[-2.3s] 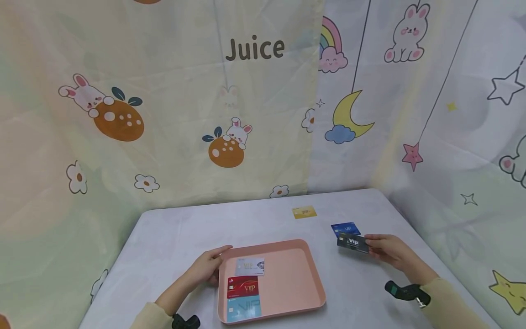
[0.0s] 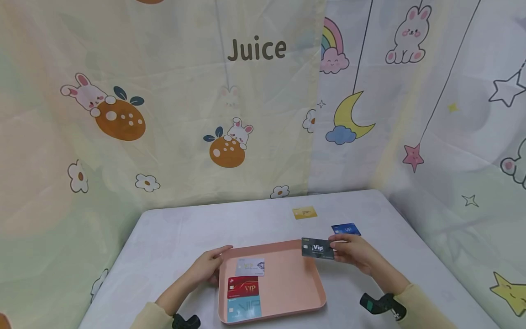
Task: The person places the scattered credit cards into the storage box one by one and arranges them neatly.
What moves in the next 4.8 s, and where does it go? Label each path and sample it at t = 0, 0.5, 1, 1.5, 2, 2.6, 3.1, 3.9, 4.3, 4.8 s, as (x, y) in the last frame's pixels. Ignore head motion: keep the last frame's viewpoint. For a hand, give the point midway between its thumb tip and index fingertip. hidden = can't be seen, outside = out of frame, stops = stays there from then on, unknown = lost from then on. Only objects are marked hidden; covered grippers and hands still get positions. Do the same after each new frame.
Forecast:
black VIP card: (318, 249) (312, 252) (305, 254) (298, 260) (293, 267) (290, 272) (286, 283) (287, 296) (288, 299) (288, 300)
right hand: (333, 244) (326, 247) (319, 250) (313, 255) (309, 260) (304, 264) (299, 272) (299, 285) (300, 289) (300, 290)

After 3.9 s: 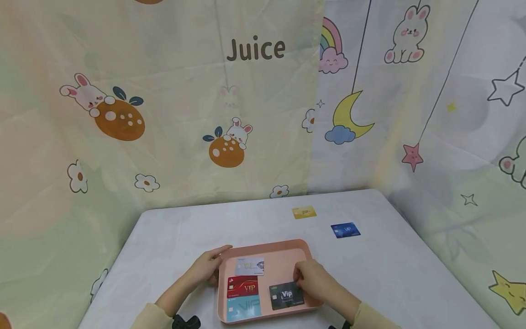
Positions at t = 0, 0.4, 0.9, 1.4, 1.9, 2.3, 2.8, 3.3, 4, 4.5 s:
right hand: (298, 285) (299, 288) (300, 290) (300, 289) (298, 288) (296, 282) (300, 275) (307, 263) (323, 253) (337, 246)

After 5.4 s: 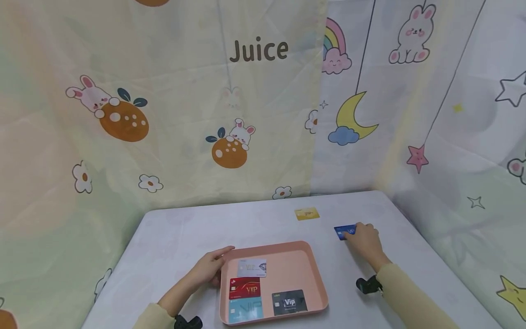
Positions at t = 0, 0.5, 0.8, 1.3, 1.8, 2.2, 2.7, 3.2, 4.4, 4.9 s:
dark blue VIP card: (348, 232) (348, 232) (349, 236) (353, 240) (352, 244) (347, 243) (338, 240) (329, 240) (294, 252) (286, 265)
right hand: (356, 234) (354, 236) (356, 233) (365, 237) (369, 241) (364, 240) (354, 237) (344, 236) (309, 245) (301, 256)

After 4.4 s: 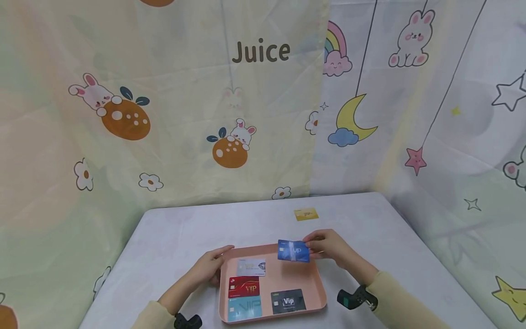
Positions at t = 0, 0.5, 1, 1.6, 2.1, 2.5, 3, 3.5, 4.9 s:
dark blue VIP card: (293, 251) (286, 264) (281, 277) (277, 279) stops
right hand: (308, 245) (300, 255) (292, 266) (288, 270) (291, 271) (289, 272) (269, 269) (257, 271) (309, 226)

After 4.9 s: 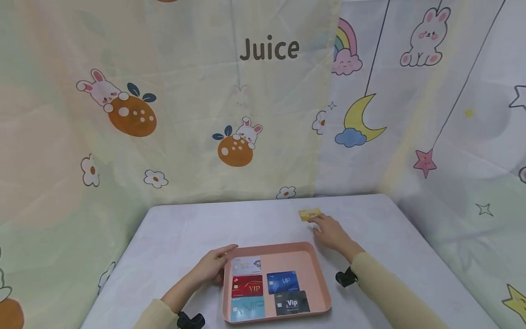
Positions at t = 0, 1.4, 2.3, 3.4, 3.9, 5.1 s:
gold VIP card: (310, 215) (314, 217) (322, 223) (318, 222) (305, 223) (279, 256)
right hand: (314, 227) (324, 222) (335, 228) (334, 222) (322, 224) (293, 250)

